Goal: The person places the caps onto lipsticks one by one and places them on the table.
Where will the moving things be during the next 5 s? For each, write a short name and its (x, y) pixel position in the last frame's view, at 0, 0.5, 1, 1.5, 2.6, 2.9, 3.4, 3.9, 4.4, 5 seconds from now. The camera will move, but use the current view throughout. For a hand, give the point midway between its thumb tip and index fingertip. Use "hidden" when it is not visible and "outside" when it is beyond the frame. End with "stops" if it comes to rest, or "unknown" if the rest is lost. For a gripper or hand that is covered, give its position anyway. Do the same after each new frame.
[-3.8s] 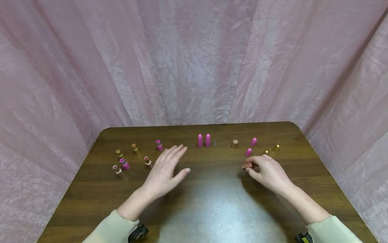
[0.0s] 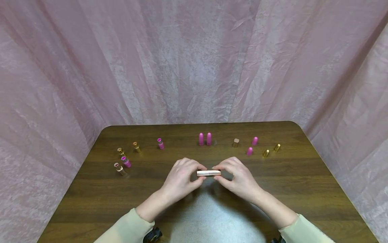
square rose-gold lipstick cap: (215, 173) (214, 174) (213, 171) (195, 151) (192, 136) stops
rose-gold lipstick base: (203, 173) (203, 174) (204, 173) (192, 155) (192, 142) stops
left hand: (204, 174) (203, 175) (204, 173) (191, 156) (190, 140) (189, 136) (194, 136) (207, 152) unknown
right hand: (212, 174) (211, 174) (209, 171) (214, 168) (220, 173) (220, 173) (234, 165) (251, 158) (257, 152) (247, 151)

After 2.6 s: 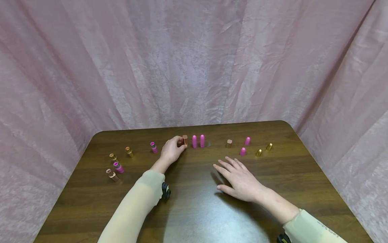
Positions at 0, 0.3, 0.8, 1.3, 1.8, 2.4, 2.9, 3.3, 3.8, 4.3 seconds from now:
rounded pink lipstick cap: (243, 151) (243, 151) (243, 151) (243, 151) (243, 151) (242, 151) (242, 152) (238, 155) (226, 162) (197, 165)
left hand: (184, 143) (183, 139) (187, 139) (200, 155) unknown
right hand: (214, 175) (214, 175) (227, 166) (244, 158) (249, 152) (240, 152) (240, 153) (235, 157) (223, 164) (195, 166)

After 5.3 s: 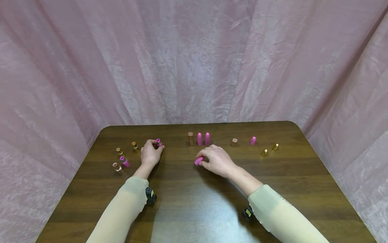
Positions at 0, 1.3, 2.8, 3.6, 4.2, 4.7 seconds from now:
rounded pink lipstick cap: (199, 161) (212, 154) (206, 159) (197, 157) (178, 139) (179, 138)
pink lipstick base: (159, 144) (188, 157) (195, 159) (189, 159) (179, 145) (180, 144)
left hand: (159, 144) (188, 157) (197, 160) (191, 159) (178, 143) (179, 142)
right hand: (196, 160) (210, 154) (203, 159) (201, 160) (211, 161) (214, 163)

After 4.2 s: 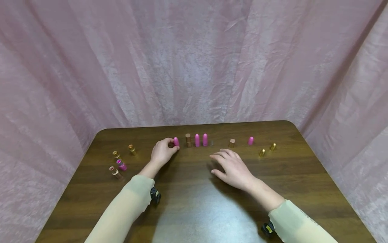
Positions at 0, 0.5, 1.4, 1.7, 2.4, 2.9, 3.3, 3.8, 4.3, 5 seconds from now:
square rose-gold lipstick cap: (232, 143) (232, 143) (232, 143) (232, 143) (232, 143) (232, 143) (231, 143) (229, 147) (226, 156) (211, 165)
left hand: (176, 145) (177, 144) (179, 142) (191, 156) (216, 183) (225, 178) (223, 177) (213, 174) unknown
right hand: (209, 163) (212, 164) (229, 151) (234, 146) (230, 142) (228, 142) (229, 144) (227, 148) (225, 155) (208, 164)

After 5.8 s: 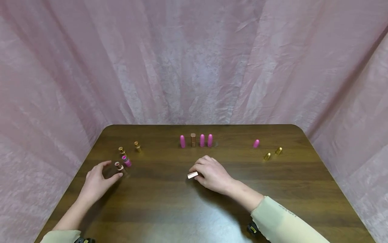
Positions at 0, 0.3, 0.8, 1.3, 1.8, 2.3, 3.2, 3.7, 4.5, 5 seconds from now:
square rose-gold lipstick cap: (193, 175) (192, 175) (195, 176) (200, 172) (213, 168) (218, 164) (213, 166) (211, 166) stops
rose-gold lipstick base: (120, 168) (119, 168) (119, 168) (130, 173) (157, 167) (177, 164) (194, 165) (197, 166) stops
left hand: (115, 167) (119, 170) (120, 170) (130, 174) (154, 170) (176, 166) (193, 167) (197, 167) (200, 167) (201, 168)
right hand: (190, 174) (189, 176) (192, 176) (197, 171) (210, 168) (216, 165) (211, 166) stops

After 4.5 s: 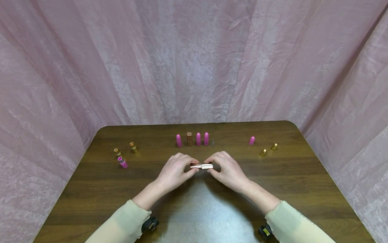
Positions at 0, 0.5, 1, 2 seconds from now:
square rose-gold lipstick cap: (207, 166) (207, 166) (206, 167) (175, 149)
rose-gold lipstick base: (196, 167) (195, 167) (196, 170) (173, 154)
left hand: (197, 166) (198, 167) (198, 170) (172, 156)
right hand: (205, 167) (206, 167) (205, 167) (213, 163)

